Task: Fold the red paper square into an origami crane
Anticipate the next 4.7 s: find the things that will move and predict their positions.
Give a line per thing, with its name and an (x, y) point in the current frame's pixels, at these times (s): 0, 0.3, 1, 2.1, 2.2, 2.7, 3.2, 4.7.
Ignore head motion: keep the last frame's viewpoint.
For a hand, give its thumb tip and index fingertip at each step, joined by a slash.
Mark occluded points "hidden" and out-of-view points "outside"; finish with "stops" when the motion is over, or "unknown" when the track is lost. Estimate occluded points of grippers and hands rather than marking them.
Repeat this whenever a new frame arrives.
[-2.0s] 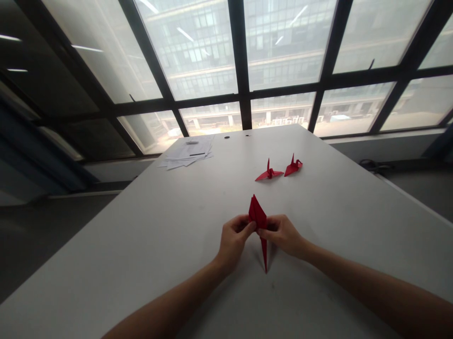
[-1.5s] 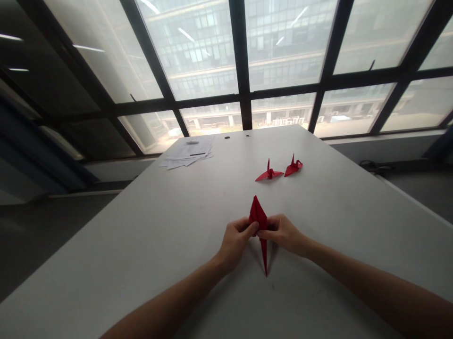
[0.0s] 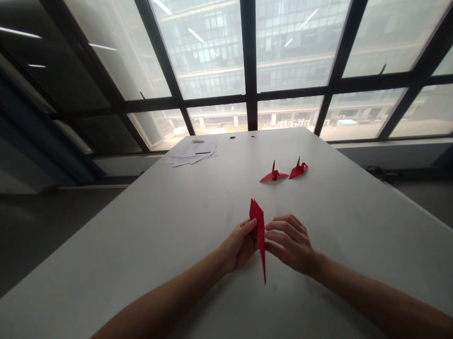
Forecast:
red origami paper crane: (259, 229) (259, 229) (254, 216) (260, 218) (261, 219) (259, 217) (262, 220) (261, 224)
right hand: (266, 243)/(265, 239) (269, 238)/(265, 242) (266, 230)/(263, 230) (271, 222)/(267, 223) (270, 222)/(268, 214) (268, 220)/(265, 227) (269, 220)/(270, 226) (266, 219)/(266, 227)

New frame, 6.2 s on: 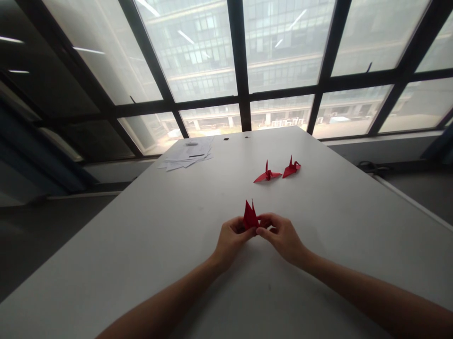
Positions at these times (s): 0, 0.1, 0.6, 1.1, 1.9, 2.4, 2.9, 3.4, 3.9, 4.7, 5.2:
red origami paper crane: (251, 218) (251, 218) (253, 221) (259, 214) (259, 216) (258, 218) (256, 222) (258, 219) (258, 217) (256, 225) (258, 223)
left hand: (259, 229)/(257, 223) (260, 230)/(258, 224) (256, 225)/(257, 224) (259, 229)/(254, 213) (258, 230)/(257, 225) (250, 221)/(252, 215) (254, 225)/(252, 219) (258, 230)/(258, 227) (248, 221)/(249, 219) stops
right hand: (257, 229)/(256, 220) (257, 229)/(255, 223) (259, 225)/(258, 229) (263, 218)/(262, 222) (260, 225)/(259, 228) (260, 227)/(258, 227) (258, 230)/(256, 230) (260, 225)/(259, 228) (261, 224)/(260, 227) (260, 230)/(261, 235) (261, 226)/(261, 230)

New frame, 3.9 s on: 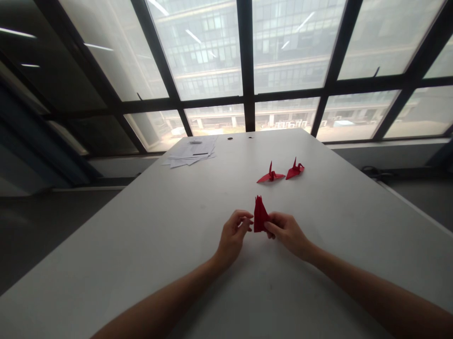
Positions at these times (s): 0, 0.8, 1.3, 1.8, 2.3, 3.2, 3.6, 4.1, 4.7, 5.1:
left hand: (251, 220)/(252, 219) (251, 220)/(248, 222) (250, 221)/(250, 220) (254, 221)/(251, 221) (254, 219)/(250, 223) (249, 214)/(250, 213) (252, 217)/(250, 217) (254, 219)/(251, 223) (256, 221)/(250, 206) (258, 225)/(251, 214)
right hand: (263, 224)/(262, 227) (262, 230)/(263, 235) (264, 226)/(263, 230) (263, 226)/(262, 231) (264, 227)/(262, 231) (263, 226)/(263, 231) (263, 226)/(263, 230) (264, 226)/(262, 229) (263, 224)/(262, 227) (263, 224)/(266, 214)

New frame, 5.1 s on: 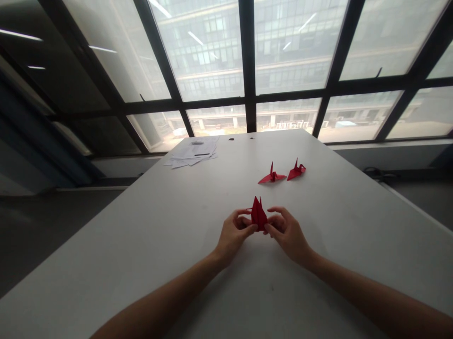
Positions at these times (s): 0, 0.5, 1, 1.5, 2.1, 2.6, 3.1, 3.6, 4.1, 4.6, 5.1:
red origami paper crane: (258, 217) (260, 217) (258, 217) (262, 217) (260, 225) (260, 220) (260, 220) (260, 223) stops
left hand: (259, 225)/(252, 215) (260, 227)/(254, 219) (260, 228)/(252, 222) (261, 228)/(258, 226) (259, 228)/(256, 230) (262, 232)/(253, 220) (261, 231)/(256, 212) (260, 228)/(257, 222) (265, 233)/(264, 223) (259, 225)/(262, 219) (259, 227)/(261, 224)
right hand: (265, 225)/(267, 214) (264, 225)/(265, 224) (264, 226)/(264, 223) (265, 226)/(266, 224) (269, 228)/(261, 227) (265, 229)/(266, 215) (265, 229)/(264, 214) (265, 225)/(264, 221) (267, 224)/(267, 223) (265, 225)/(264, 222) (261, 231)/(262, 223)

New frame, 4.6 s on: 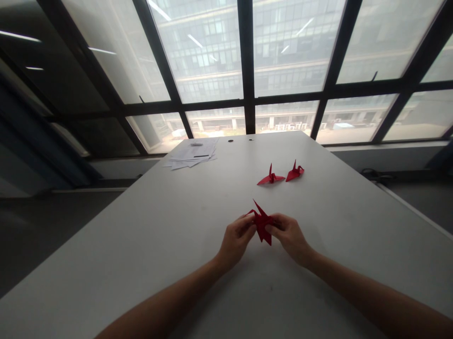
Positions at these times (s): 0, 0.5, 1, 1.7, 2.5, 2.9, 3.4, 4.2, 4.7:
red origami paper crane: (263, 224) (261, 227) (262, 226) (260, 227) (259, 228) (260, 228) (259, 229) (266, 226) (259, 209)
left hand: (259, 226)/(261, 220) (259, 228)/(260, 225) (262, 231)/(262, 225) (262, 228)/(263, 224) (261, 227)/(262, 227) (262, 228)/(263, 229) (266, 232)/(262, 235) (244, 216)/(251, 212) (219, 203)/(225, 199)
right hand: (264, 226)/(263, 223) (261, 231)/(261, 224) (261, 230)/(264, 226) (263, 229)/(264, 228) (263, 229)/(262, 229) (264, 226)/(262, 230) (263, 228)/(264, 233) (274, 216)/(274, 219) (260, 198)/(260, 199)

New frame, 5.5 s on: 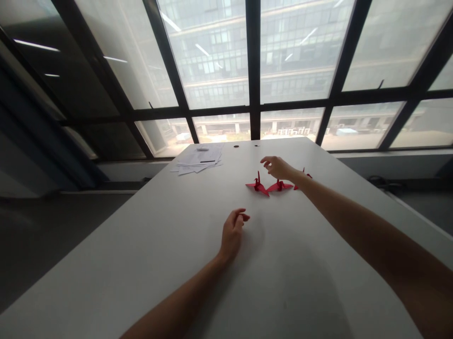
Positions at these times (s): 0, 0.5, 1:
left hand: (241, 215)/(246, 211) (264, 239)/(261, 217) unknown
right hand: (267, 164)/(264, 165) (283, 238)/(281, 217) unknown

